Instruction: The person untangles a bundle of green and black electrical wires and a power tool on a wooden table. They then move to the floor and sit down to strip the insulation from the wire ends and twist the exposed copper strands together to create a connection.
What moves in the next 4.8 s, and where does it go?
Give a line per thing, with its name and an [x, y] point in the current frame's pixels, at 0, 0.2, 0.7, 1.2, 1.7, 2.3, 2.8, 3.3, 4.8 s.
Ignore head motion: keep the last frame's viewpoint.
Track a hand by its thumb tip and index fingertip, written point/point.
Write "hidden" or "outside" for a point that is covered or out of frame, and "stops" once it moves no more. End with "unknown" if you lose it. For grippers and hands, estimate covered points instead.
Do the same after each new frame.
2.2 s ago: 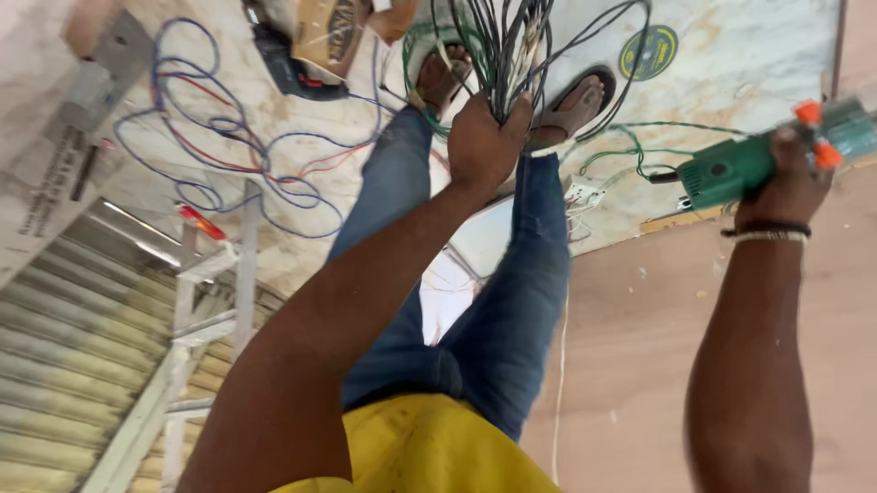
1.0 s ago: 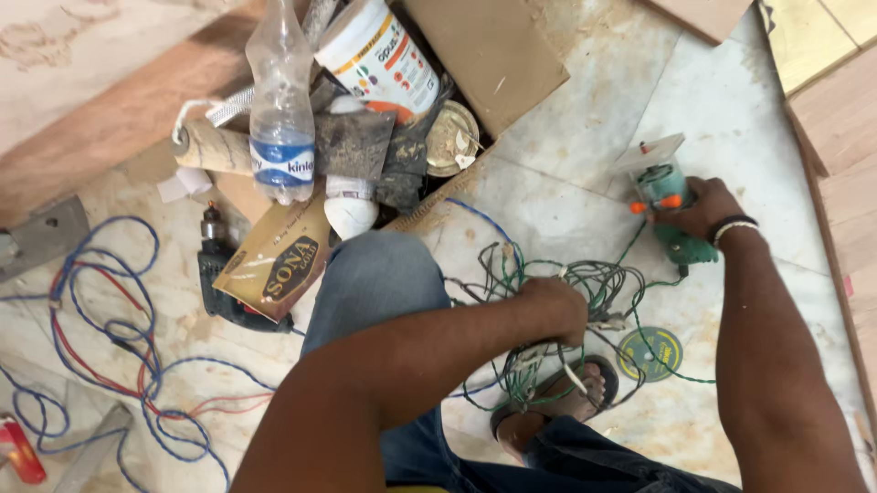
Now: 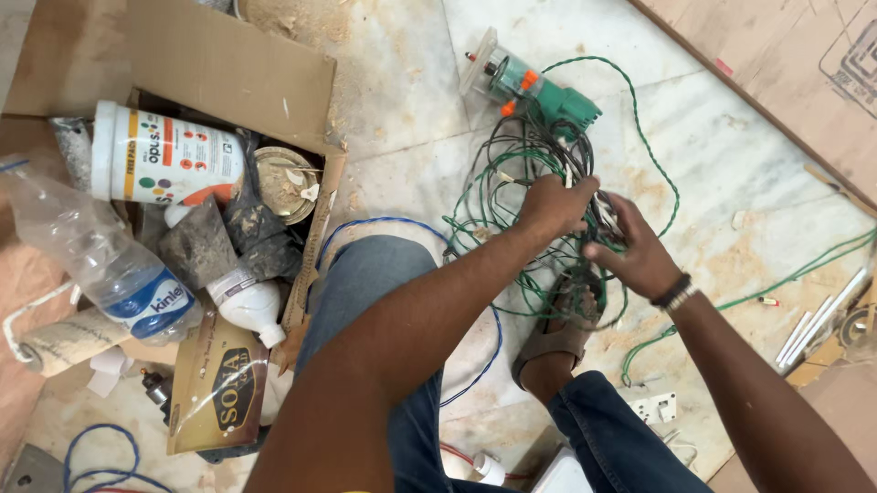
tangled bundle of green and black wires: [537, 205] [528, 211] [569, 234] [576, 230] [593, 217] [581, 221] [586, 225] [581, 229] [573, 232]
left hand: [595, 176]/[575, 201] [570, 206]/[545, 213] [495, 111]/[497, 129] [540, 134]/[559, 126] [542, 124]/[578, 113] [581, 193]/[545, 137] [566, 180]/[559, 188] [566, 181]/[558, 206] [556, 171]/[553, 168]
right hand: [585, 248]/[601, 197] [561, 247]/[564, 231] [632, 257]/[640, 243] [609, 181]/[612, 171] [556, 207]/[541, 187] [619, 171]/[587, 187] [639, 161]/[612, 190] [567, 194]/[554, 200] [584, 168]/[580, 171]

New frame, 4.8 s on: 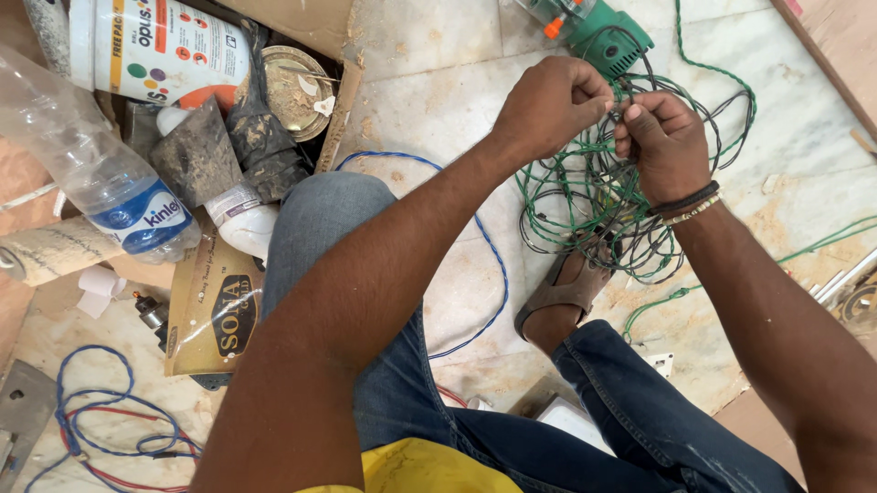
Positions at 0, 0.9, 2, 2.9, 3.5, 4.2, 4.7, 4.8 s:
left hand: [604, 106]/[599, 103] [594, 145]/[587, 151] [595, 150]/[581, 148] [599, 110]/[592, 112] [586, 115]/[579, 116] [609, 97]/[585, 114] [606, 102]/[594, 100] [601, 100]/[584, 102]
right hand: [632, 107]/[626, 110] [629, 122]/[624, 121] [630, 120]/[627, 118] [623, 121]/[617, 123] [604, 125]/[605, 127] [619, 118]/[615, 124] [602, 127]/[599, 134] [597, 127]/[593, 135]

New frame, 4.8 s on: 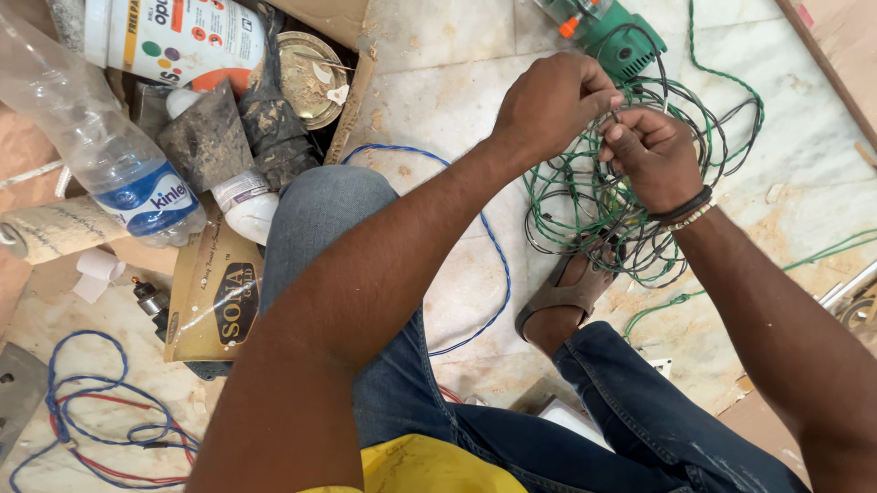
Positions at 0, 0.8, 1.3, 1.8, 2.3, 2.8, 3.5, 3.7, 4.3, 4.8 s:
left hand: [618, 100]/[600, 102] [618, 93]/[576, 113] [622, 106]/[606, 106] [612, 92]/[585, 105] [629, 108]/[615, 106] [641, 104]/[602, 108] [637, 94]/[613, 98] [632, 98]/[606, 101] [623, 87]/[603, 97] [634, 78]/[615, 98]
right hand: [610, 128]/[605, 136] [599, 135]/[595, 141] [609, 125]/[609, 133] [604, 130]/[601, 134] [637, 107]/[626, 120] [631, 116]/[625, 132] [630, 114]/[621, 128] [626, 114]/[618, 127] [622, 115]/[613, 125] [625, 108]/[619, 115]

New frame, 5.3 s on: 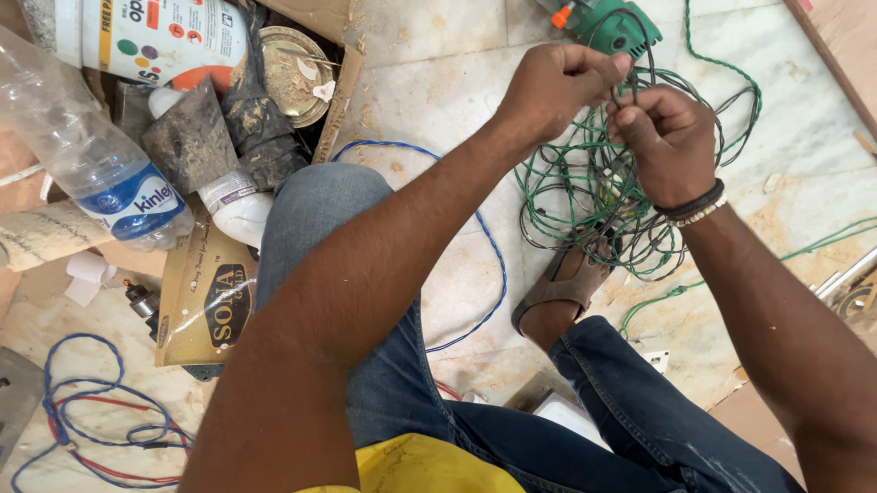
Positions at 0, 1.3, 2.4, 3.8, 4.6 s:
tangled bundle of green and black wires: [607, 171] [608, 172] [617, 174] [610, 182] [631, 183]
left hand: [626, 64]/[615, 84] [615, 69]/[612, 85] [625, 49]/[595, 91] [561, 300]/[571, 287] [670, 338]/[644, 332]
right hand: [623, 108]/[615, 110] [623, 110]/[610, 123] [643, 107]/[632, 118] [716, 357]/[702, 354] [691, 373]/[684, 364]

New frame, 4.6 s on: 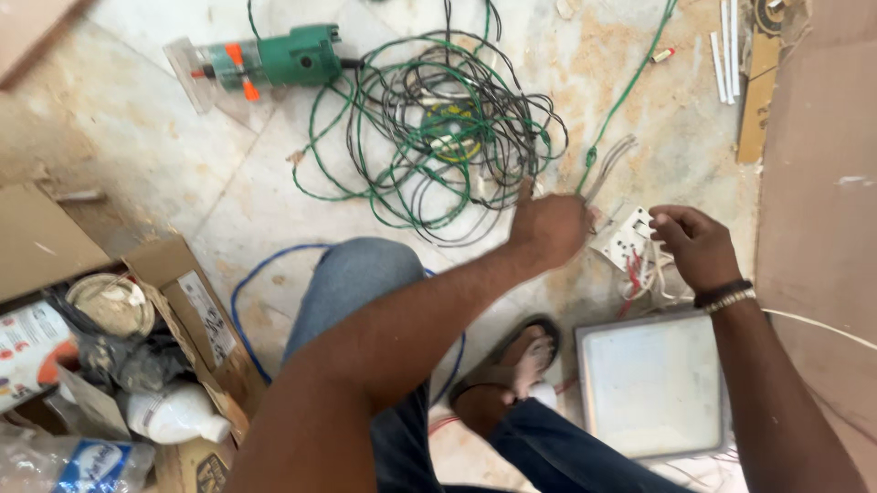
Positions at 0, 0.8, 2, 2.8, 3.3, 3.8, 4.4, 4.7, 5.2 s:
tangled bundle of green and black wires: [438, 134] [453, 131] [444, 115] [451, 115] [457, 117] [448, 115] [452, 117] [458, 122] [458, 122]
long twisted green wire: [592, 155] [580, 166] [595, 181] [607, 163] [631, 160] [629, 163] [620, 189] [600, 179] [585, 182]
grey LED floodlight: [652, 386] [652, 386] [652, 386] [652, 386] [652, 386] [652, 386] [651, 388] [644, 386] [685, 419]
left hand: [592, 214]/[575, 227] [579, 211]/[552, 215] [602, 185]/[589, 170] [617, 164]/[592, 158] [642, 161]/[624, 159] [639, 163]/[622, 152] [623, 188]/[606, 182] [608, 180]/[591, 174] [595, 184]/[579, 181]
right hand: [656, 220]/[650, 216] [567, 233]/[562, 211] [620, 199]/[618, 192] [659, 184]/[660, 177] [687, 176]/[683, 182] [682, 177]/[668, 199] [731, 394]/[741, 391] [684, 375]/[708, 381] [736, 413]/[724, 429]

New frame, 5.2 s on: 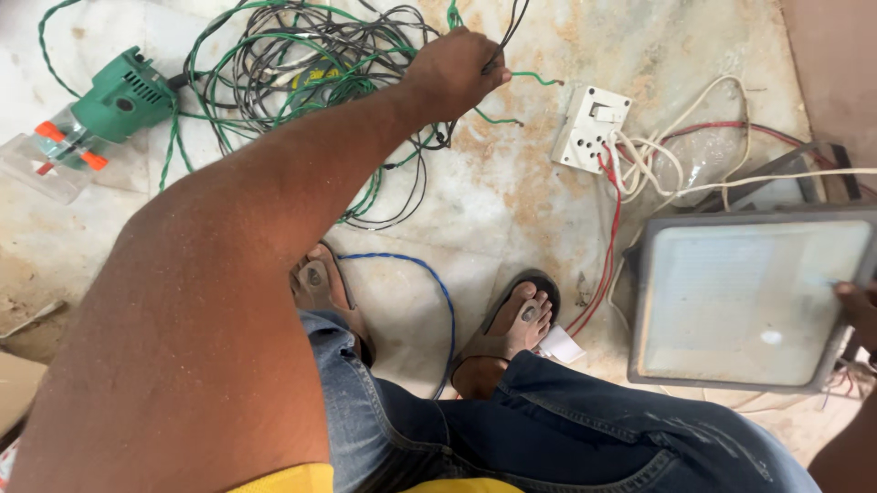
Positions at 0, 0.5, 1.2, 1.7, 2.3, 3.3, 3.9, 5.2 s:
tangled bundle of green and black wires: [308, 79] [307, 79] [301, 78] [305, 83] [290, 77] stops
long twisted green wire: [504, 77] [506, 81] [515, 63] [499, 60] [520, 43] [516, 52] [509, 46] [516, 52]
grey LED floodlight: [751, 301] [766, 299] [702, 313] stops
left hand: [508, 76]/[491, 80] [510, 78]/[492, 81] [521, 60]/[506, 58] [504, 48]/[490, 43] [523, 23]/[500, 32] [534, 1]/[496, 13] outside/[490, 7] outside/[501, 13]
right hand: [822, 273]/[814, 294] [829, 281]/[821, 281] [591, 96]/[617, 39] [522, 89]/[518, 88] [546, 48]/[540, 52] [544, 60]/[545, 94] [538, 80]/[546, 49] [535, 69]/[544, 90]

